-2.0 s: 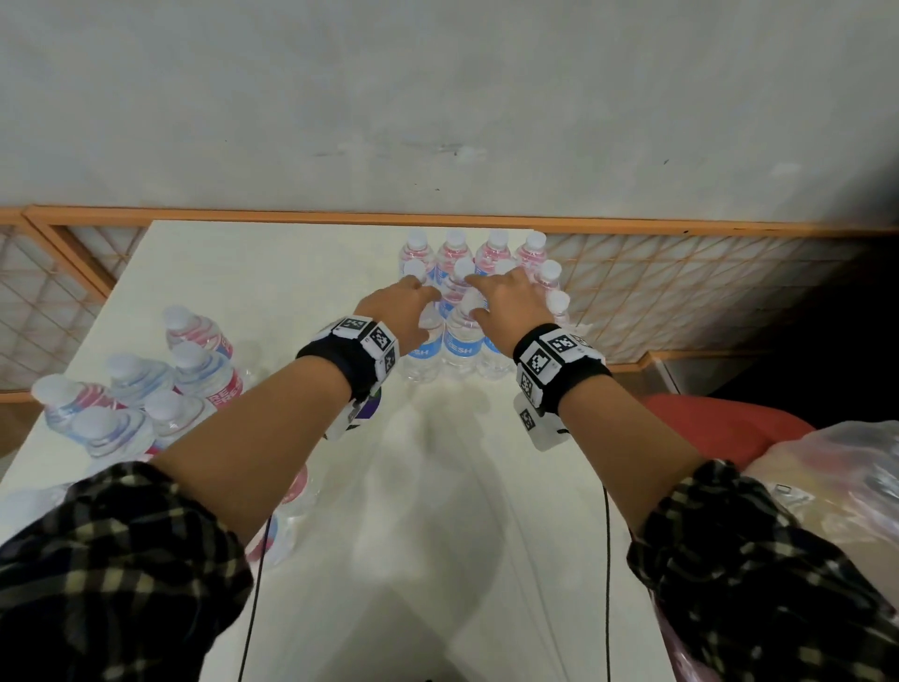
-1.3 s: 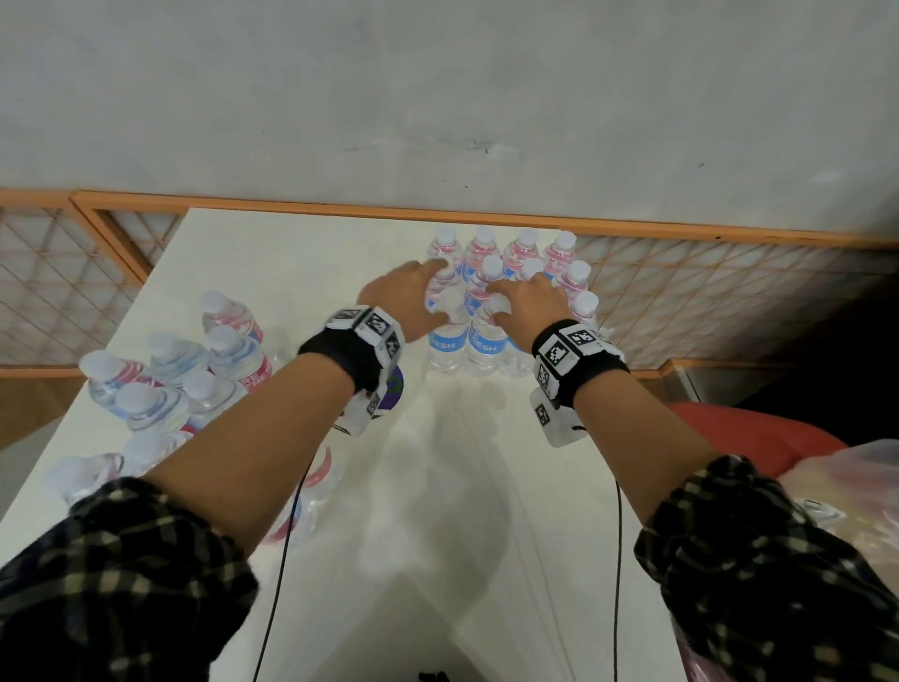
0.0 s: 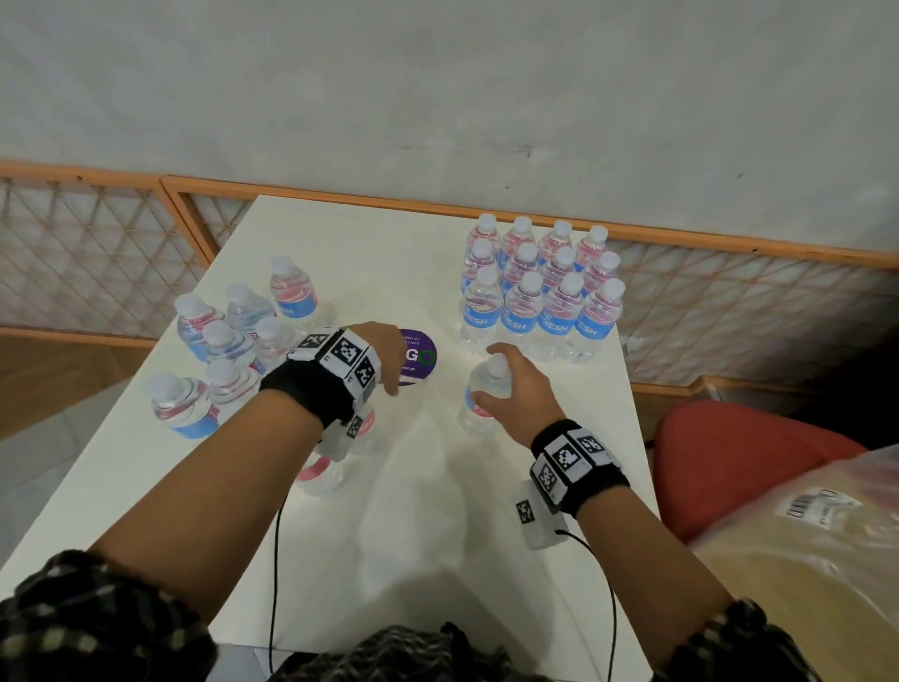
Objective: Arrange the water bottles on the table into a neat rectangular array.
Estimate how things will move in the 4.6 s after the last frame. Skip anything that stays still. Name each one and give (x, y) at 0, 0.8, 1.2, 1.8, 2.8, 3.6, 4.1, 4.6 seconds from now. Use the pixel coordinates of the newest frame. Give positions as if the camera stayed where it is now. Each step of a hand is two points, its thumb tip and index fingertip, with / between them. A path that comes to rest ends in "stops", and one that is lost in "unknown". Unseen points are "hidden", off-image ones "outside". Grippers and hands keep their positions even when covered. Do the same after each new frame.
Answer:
small water bottle: (486, 394) (555, 413) (556, 411) (580, 406) (607, 357) (599, 356) stops
small water bottle: hidden (476, 394) (500, 394) (520, 388) (566, 351) (561, 343) stops
left hand: (398, 387)/(399, 357) (501, 381)/(484, 353) (506, 378)/(526, 371) (524, 372)/(544, 349) (583, 349)/(565, 313) (573, 361)/(554, 342) (573, 363)/(556, 349) (574, 363)/(556, 351)
right hand: (473, 396)/(488, 352) (565, 417)/(560, 369) (578, 409)/(560, 379) (594, 390)/(580, 369) (605, 354)/(629, 333) (591, 376)/(616, 364) stops

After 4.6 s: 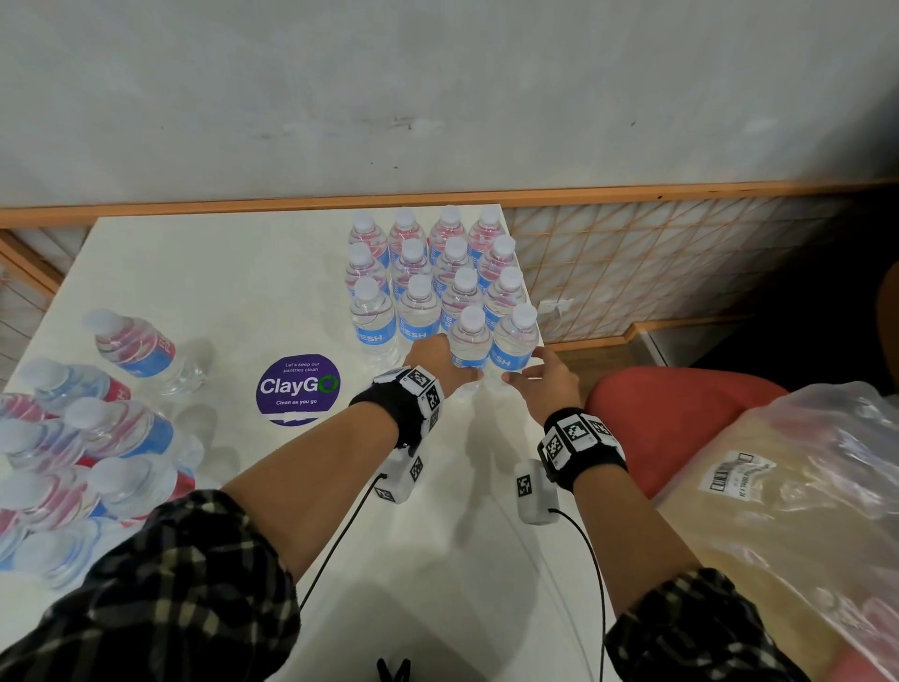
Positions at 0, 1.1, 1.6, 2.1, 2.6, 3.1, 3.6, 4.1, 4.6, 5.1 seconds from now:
small water bottle: (469, 345) (451, 356) stops
small water bottle: hidden (187, 556) (170, 542) (298, 495) (408, 418) (406, 399) (407, 386) (411, 379) (411, 368) (413, 357)
small water bottle: (142, 485) hidden (113, 558) (230, 502) (328, 433) (353, 400) (355, 388) (362, 375) (369, 366) (376, 356)
left hand: (482, 368)/(464, 356) (281, 377)/(286, 355) (150, 497)/(172, 449) (223, 470)/(267, 450) (335, 416)/(373, 397) (346, 398)/(366, 352) (364, 387)/(354, 359) (369, 376)/(361, 343) (371, 388)/(353, 361) (377, 377)/(365, 353)
right hand: (504, 372)/(529, 352) (334, 485)/(343, 461) (102, 608)/(160, 510) (254, 528)/(293, 468) (377, 438)/(412, 391) (433, 383)/(399, 356) (432, 365)/(400, 335) (418, 367)/(413, 332) (413, 350)/(424, 320) (418, 340)/(423, 308)

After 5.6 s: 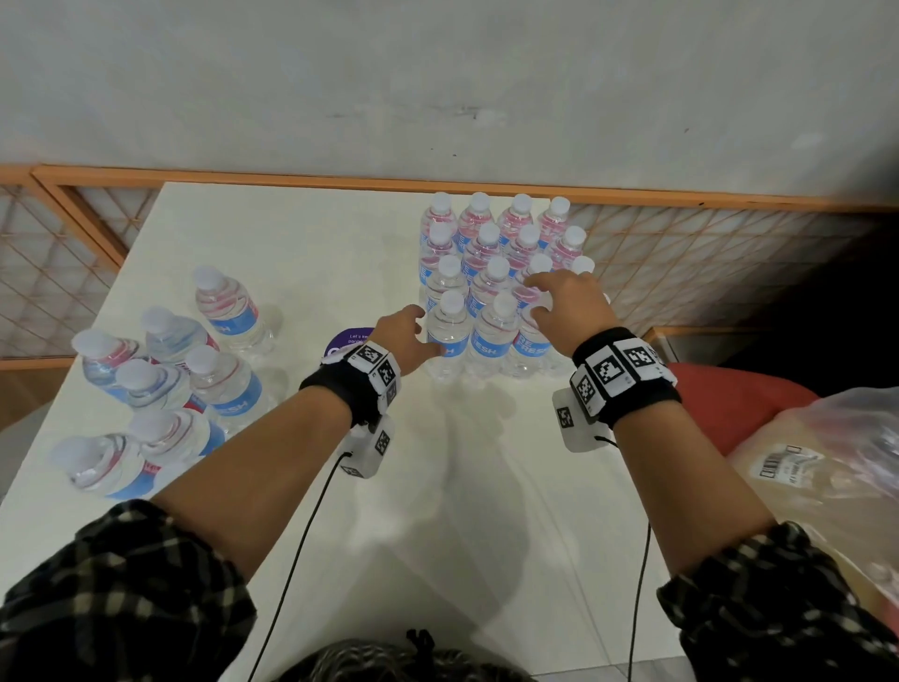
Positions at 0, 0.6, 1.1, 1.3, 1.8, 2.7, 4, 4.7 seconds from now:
small water bottle: (230, 308) (230, 308) (271, 328) (288, 336) (336, 360) (483, 414) (581, 414) (591, 377)
small water bottle: (228, 384) (228, 384) hidden hidden hidden hidden (523, 385) (544, 373)
left hand: (446, 345)/(421, 313) (415, 332)/(409, 308) (223, 268)/(187, 224) (245, 312)/(227, 305) (343, 334)/(339, 323) (254, 364)/(233, 322) (529, 419)/(507, 374) (540, 409)/(516, 382)
right hand: (541, 306)/(528, 281) (520, 319)/(503, 288) (552, 300)/(530, 285) (546, 297)/(532, 284) (490, 342)/(484, 320) (462, 422)/(484, 387) (547, 434)/(586, 403) (566, 405)/(587, 382)

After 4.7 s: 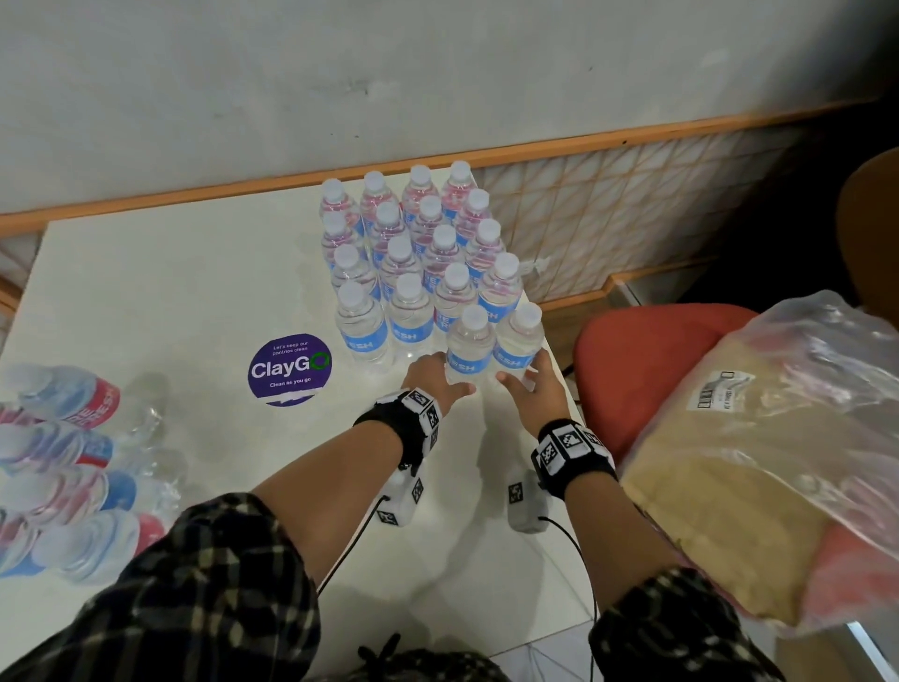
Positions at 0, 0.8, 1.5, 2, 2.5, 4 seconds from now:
small water bottle: (101, 544) (101, 544) (110, 547) (116, 549) (308, 438) (412, 372)
small water bottle: (77, 495) (77, 495) hidden hidden (241, 443) (368, 373)
left hand: (476, 384)/(450, 361) (460, 396)/(431, 370) (157, 413)/(154, 389) (58, 481)/(76, 454) (254, 417)/(254, 394) (378, 392)/(360, 371)
right hand: (502, 374)/(521, 346) (503, 389)/(532, 355) (273, 449)/(273, 441) (88, 602)/(111, 514) (300, 461)/(314, 404) (435, 349)/(407, 325)

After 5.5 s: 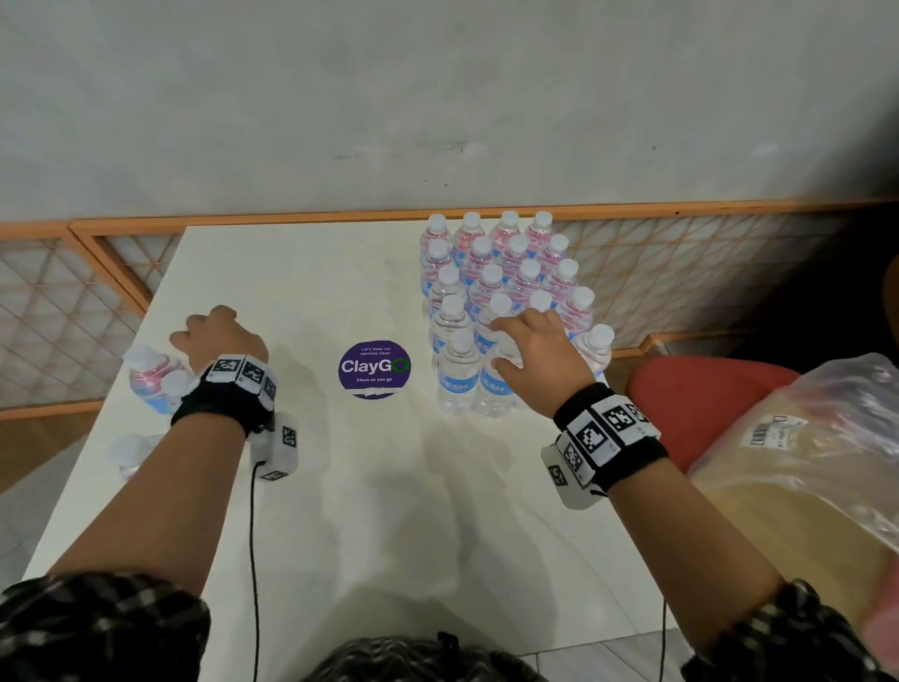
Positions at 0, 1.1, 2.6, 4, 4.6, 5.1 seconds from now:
small water bottle: hidden (536, 431) (542, 436) (580, 409) (607, 402) (603, 403)
small water bottle: (155, 380) (155, 380) (155, 380) (459, 420) stops
small water bottle: (136, 454) (136, 454) hidden (413, 463) stops
left hand: (233, 342)/(229, 319) (218, 383)/(188, 354) (184, 373)/(109, 341) (479, 402)/(456, 389) (474, 400)/(458, 389) (469, 404)/(455, 393)
right hand: (498, 357)/(494, 322) (518, 437)/(540, 410) (527, 473)/(567, 437) (547, 420)/(586, 404) (584, 431)/(615, 419) (571, 429)/(605, 407)

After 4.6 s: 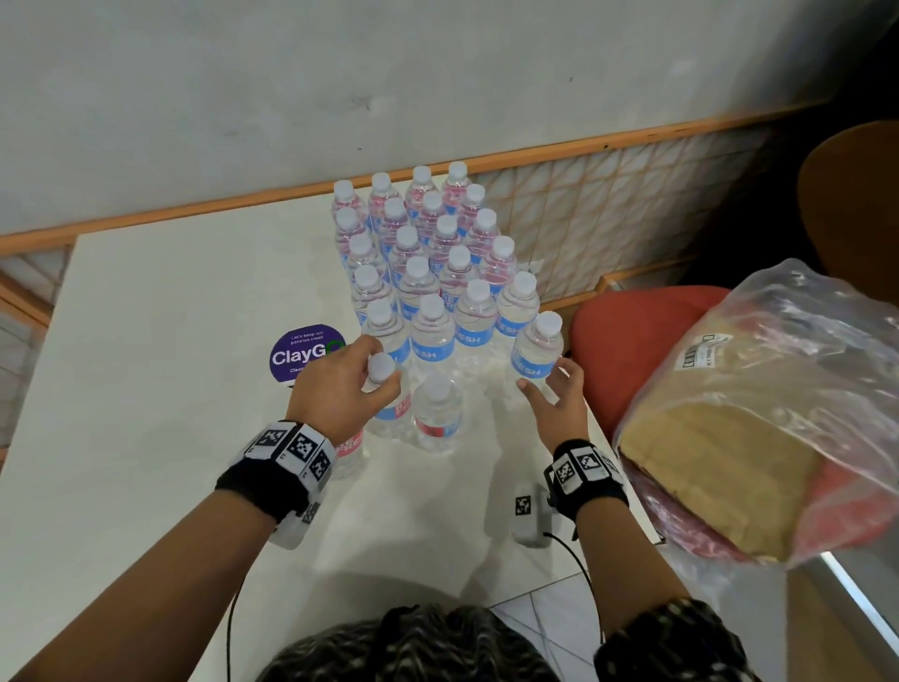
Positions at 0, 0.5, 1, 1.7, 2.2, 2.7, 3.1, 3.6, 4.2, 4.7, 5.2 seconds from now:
small water bottle: (437, 412) (437, 412) (453, 407) (494, 395) (491, 374) stops
small water bottle: (388, 392) (386, 397) (407, 397) (449, 386) (447, 396) (445, 390) (443, 415) (446, 426) (440, 433) (448, 419) (445, 398)
small water bottle: (347, 446) (347, 446) (367, 442) (393, 439) (393, 439) (393, 439) (393, 439) (393, 439) (379, 444) (396, 409) (401, 379)
left hand: (396, 372)/(379, 362) (391, 376)/(376, 367) (428, 379)/(403, 366) (459, 373)/(454, 337) (452, 403)/(457, 354) (455, 383)/(448, 340) (445, 407)/(453, 376) (428, 434)/(420, 376) (365, 464)/(404, 406) (379, 441)/(369, 385) (407, 420)/(379, 380)
right hand: (523, 382)/(553, 365) (510, 382)/(543, 354) (418, 437)/(447, 397) (469, 425)/(510, 395) (487, 415)/(514, 398) (477, 428)/(493, 421) (438, 443)/(464, 401) (420, 447)/(452, 404) (416, 474)/(452, 429) (420, 455)/(465, 419) (434, 441)/(467, 413)

